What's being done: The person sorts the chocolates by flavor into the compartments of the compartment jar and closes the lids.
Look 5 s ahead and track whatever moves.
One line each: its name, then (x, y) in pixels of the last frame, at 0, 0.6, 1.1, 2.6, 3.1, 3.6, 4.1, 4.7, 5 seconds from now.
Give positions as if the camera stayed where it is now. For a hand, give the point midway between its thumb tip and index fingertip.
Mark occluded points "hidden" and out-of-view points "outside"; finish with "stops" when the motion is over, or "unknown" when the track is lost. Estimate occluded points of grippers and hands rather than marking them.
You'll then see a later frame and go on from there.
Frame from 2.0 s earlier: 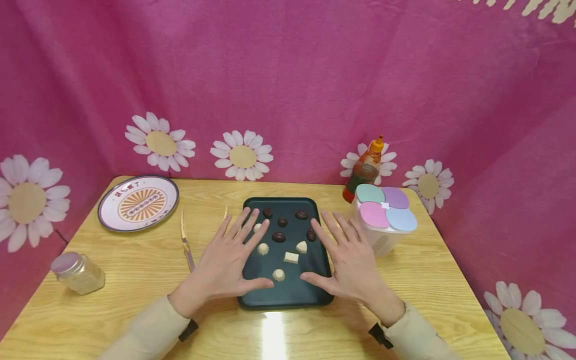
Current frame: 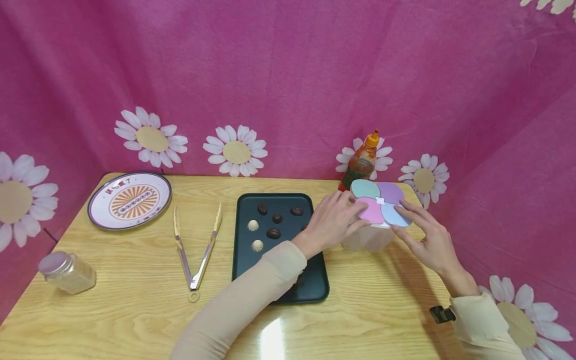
clear compartment jar with pastel lids: (373, 216) (365, 215) (358, 213) (351, 210) stops
left hand: (368, 213) (354, 207) (344, 200) (351, 211) (352, 212) (352, 211) (354, 206) (354, 195) (354, 191)
right hand: (394, 217) (385, 220) (371, 218) (362, 213) (362, 211) (362, 212) (363, 208) (374, 202) (376, 197)

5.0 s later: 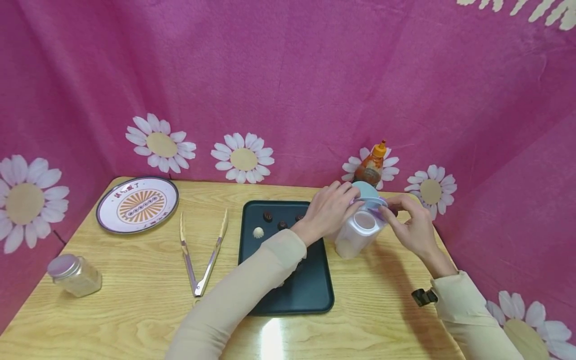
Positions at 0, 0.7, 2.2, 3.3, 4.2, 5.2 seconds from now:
left hand: (360, 200) (299, 218) (208, 270) (206, 258) (199, 257) (205, 252)

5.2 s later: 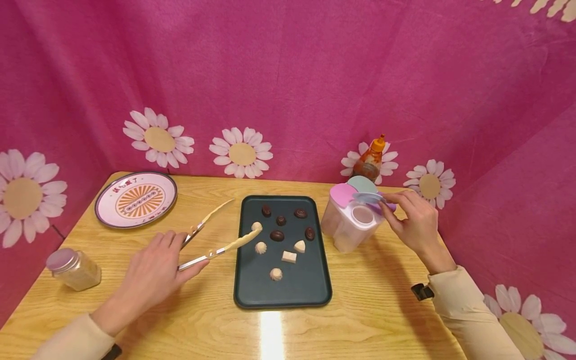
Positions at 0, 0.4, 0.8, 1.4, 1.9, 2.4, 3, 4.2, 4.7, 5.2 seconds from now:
metal tongs with yellow tips: (203, 245) (215, 260) (221, 262) (228, 257) (261, 233) (307, 220) (322, 219) (243, 252) (234, 276) (233, 281)
round white chocolate: (260, 247) (260, 247) (260, 247) (266, 241) (307, 216) (354, 209) (365, 211) (344, 244) stops
left hand: (204, 247) (213, 263) (219, 265) (225, 259) (257, 236) (301, 223) (315, 221) (242, 252) (232, 275) (233, 279)

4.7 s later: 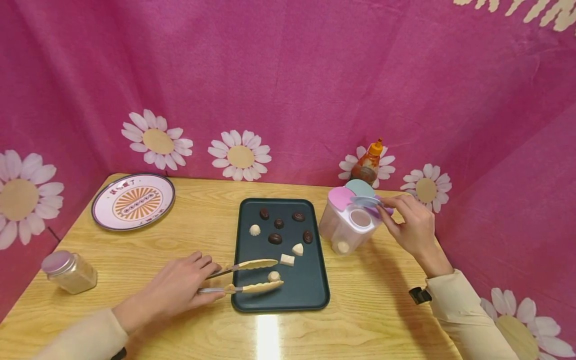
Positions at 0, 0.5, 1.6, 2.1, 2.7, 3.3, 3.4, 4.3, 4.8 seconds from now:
metal tongs with yellow tips: (232, 279) (231, 284) (270, 238) (301, 221) (316, 218) (298, 222) (289, 225) (248, 260) (246, 264)
round white chocolate: (274, 276) (275, 277) (318, 234) (350, 215) (361, 213) hidden hidden hidden hidden
left hand: (230, 278) (231, 282) (267, 241) (297, 224) (310, 221) (293, 224) (285, 227) (247, 258) (245, 263)

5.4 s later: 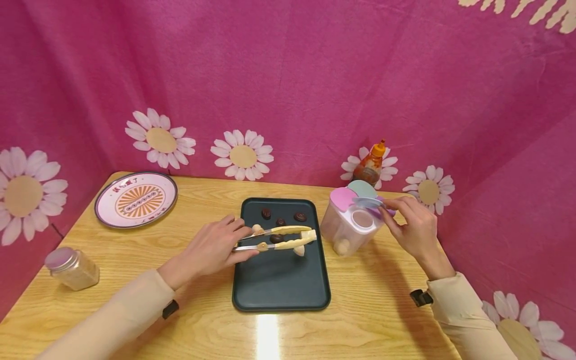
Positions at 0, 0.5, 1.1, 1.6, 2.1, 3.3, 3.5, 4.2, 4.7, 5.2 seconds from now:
metal tongs with yellow tips: (263, 240) (297, 220) (319, 215) (308, 215) (275, 233) (263, 252) (268, 249) (297, 218) (319, 215) (322, 214)
rectangular white chocolate: (309, 235) (344, 217) (364, 214) hidden hidden hidden hidden hidden hidden hidden
triangular white chocolate: (299, 250) (299, 250) (299, 250) (299, 250) (299, 250) (300, 249) (307, 245) (343, 214) (363, 213) hidden
left hand: (260, 242) (292, 224) (313, 216) (303, 218) (273, 235) (262, 251) (266, 249) (292, 222) (313, 218) (316, 216)

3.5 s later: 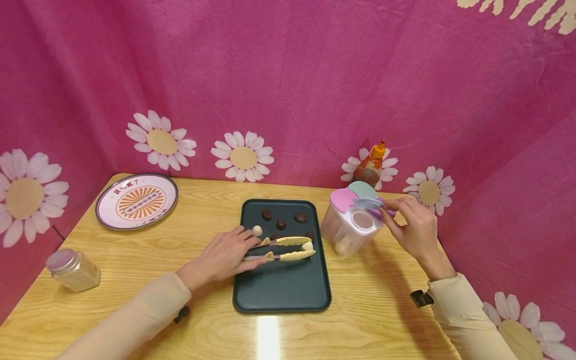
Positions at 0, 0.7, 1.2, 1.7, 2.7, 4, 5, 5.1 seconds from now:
metal tongs with yellow tips: (268, 250) (297, 219) (319, 216) (322, 215) (247, 223) (238, 229) (304, 215) (309, 215)
triangular white chocolate: (307, 246) (343, 215) (363, 214) hidden hidden hidden hidden hidden
round white chocolate: (256, 230) (256, 230) (256, 230) (256, 230) (256, 230) (275, 222) (349, 212) (354, 213)
left hand: (267, 250) (293, 223) (313, 218) (316, 217) (245, 226) (235, 231) (299, 219) (304, 219)

